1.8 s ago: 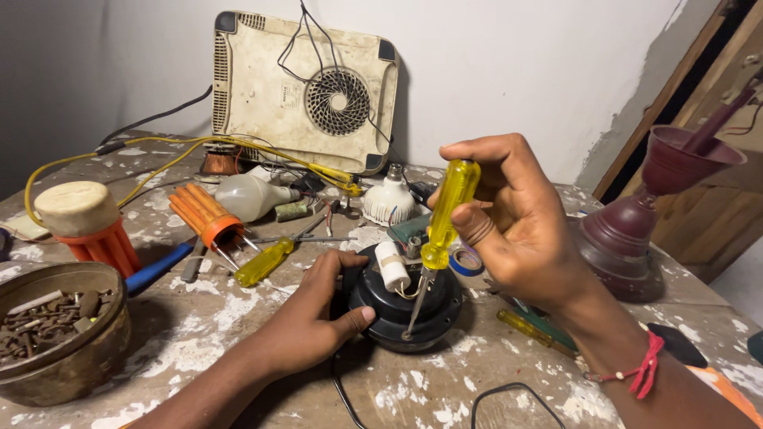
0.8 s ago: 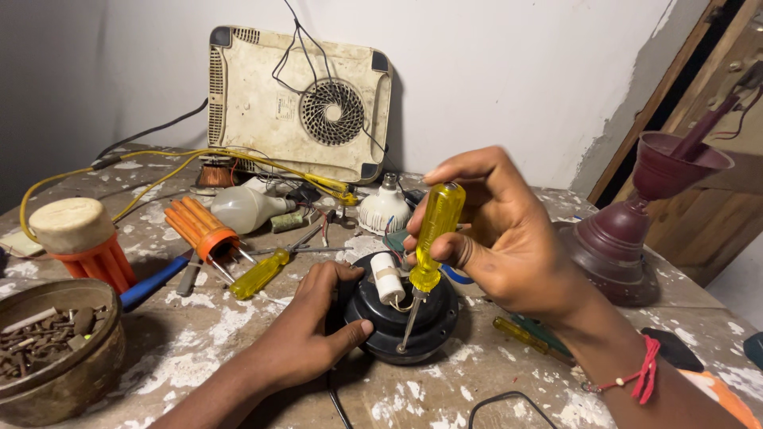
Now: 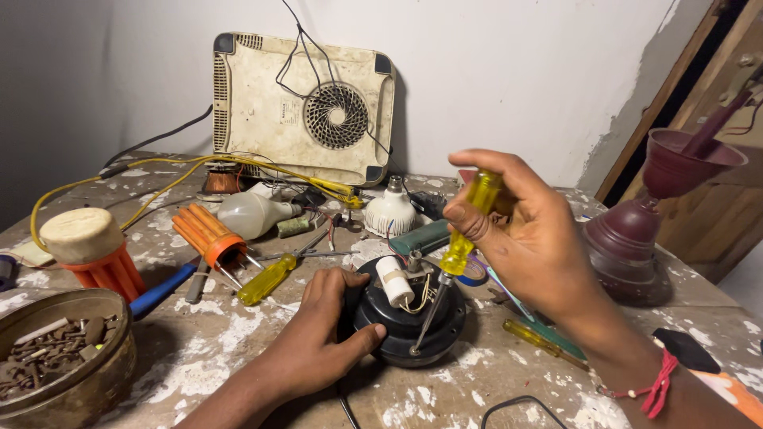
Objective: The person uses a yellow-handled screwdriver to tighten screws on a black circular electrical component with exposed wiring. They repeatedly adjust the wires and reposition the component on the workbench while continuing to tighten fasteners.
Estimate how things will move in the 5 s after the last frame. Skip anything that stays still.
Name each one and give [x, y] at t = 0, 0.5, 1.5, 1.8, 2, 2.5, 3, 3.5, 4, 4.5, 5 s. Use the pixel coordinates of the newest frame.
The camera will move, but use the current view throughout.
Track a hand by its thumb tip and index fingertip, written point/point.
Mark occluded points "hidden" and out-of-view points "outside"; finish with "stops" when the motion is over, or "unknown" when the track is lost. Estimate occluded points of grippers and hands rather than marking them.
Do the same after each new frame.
large yellow-handled screwdriver: [457, 254] [449, 261] [451, 254] [462, 263] [459, 269] [465, 262] [508, 212] [504, 220] [479, 254] [491, 302] [464, 279]
black round motor with white capacitor: [408, 313] [407, 314] [405, 316] [407, 317] [407, 317] [404, 316] [402, 318] [386, 315] [382, 317] [395, 322] [405, 330]
left hand: [378, 332]/[360, 280] [383, 333]/[360, 282] [384, 332]/[357, 282] [382, 336]/[359, 281] [383, 336]/[359, 281] [382, 336]/[357, 284] [374, 330]/[356, 285] [333, 269]/[324, 259] [353, 258]/[340, 253] [364, 260]/[355, 258] [372, 266]/[364, 276]
right hand: [449, 215]/[450, 161] [462, 230]/[443, 179] [455, 229]/[427, 171] [451, 238]/[433, 199] [438, 249]/[424, 206] [435, 230]/[443, 193] [529, 179]/[533, 154] [523, 211]/[534, 207] [493, 261]/[493, 252] [502, 342]/[506, 312] [454, 304]/[458, 306]

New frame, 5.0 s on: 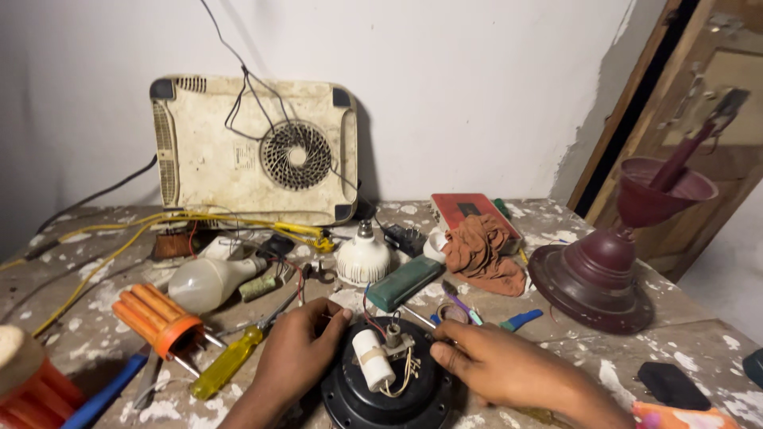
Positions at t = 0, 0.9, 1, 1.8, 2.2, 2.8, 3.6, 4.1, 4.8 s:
large yellow-handled screwdriver: [444, 334] [506, 384] stops
black round motor with white capacitor: [387, 381] [383, 367] [381, 370] [376, 360] [391, 352] [392, 355] [388, 367] [389, 363] [388, 358]
reddish-brown cloth rag: [482, 251] [482, 251] [482, 251] [489, 246] [436, 309] [464, 292] [477, 309] [455, 332] [514, 356]
left hand: [347, 314]/[340, 323] [337, 307]/[324, 318] [334, 310]/[321, 320] [336, 305]/[326, 303] [332, 311]/[343, 295] [375, 384]/[368, 302] [375, 392]/[367, 307] [381, 392]/[368, 307] [390, 385]/[367, 303]
right hand: [436, 350]/[440, 347] [426, 298]/[434, 307] [447, 274]/[455, 272] [489, 235]/[503, 219] [451, 301]/[459, 288] [417, 310]/[401, 298] [428, 322]/[406, 301] [428, 322]/[407, 303] [455, 424]/[431, 393]

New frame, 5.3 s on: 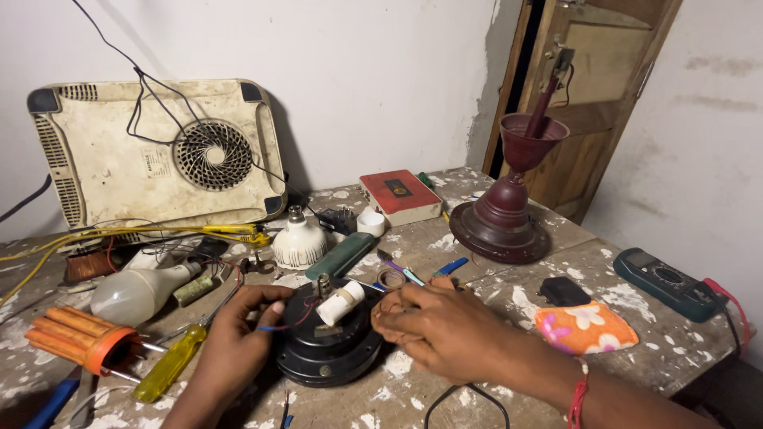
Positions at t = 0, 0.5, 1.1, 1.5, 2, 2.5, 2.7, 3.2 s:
reddish-brown cloth rag: [417, 304] [413, 315] [406, 329] [413, 327] [413, 352] [401, 334] [396, 343] [393, 362]
left hand: [281, 307]/[290, 296] [289, 297]/[300, 293] [294, 296]/[301, 293] [294, 294]/[294, 300] [288, 303]/[284, 310] [291, 304]/[284, 319] [291, 307]/[282, 322] [290, 307]/[275, 324]
right hand: [405, 348]/[378, 329] [369, 389]/[336, 371] [371, 381]/[348, 360] [321, 397]/[308, 374] [403, 345]/[386, 326] [323, 404]/[300, 383] [299, 402]/[282, 374] [363, 381]/[349, 364]

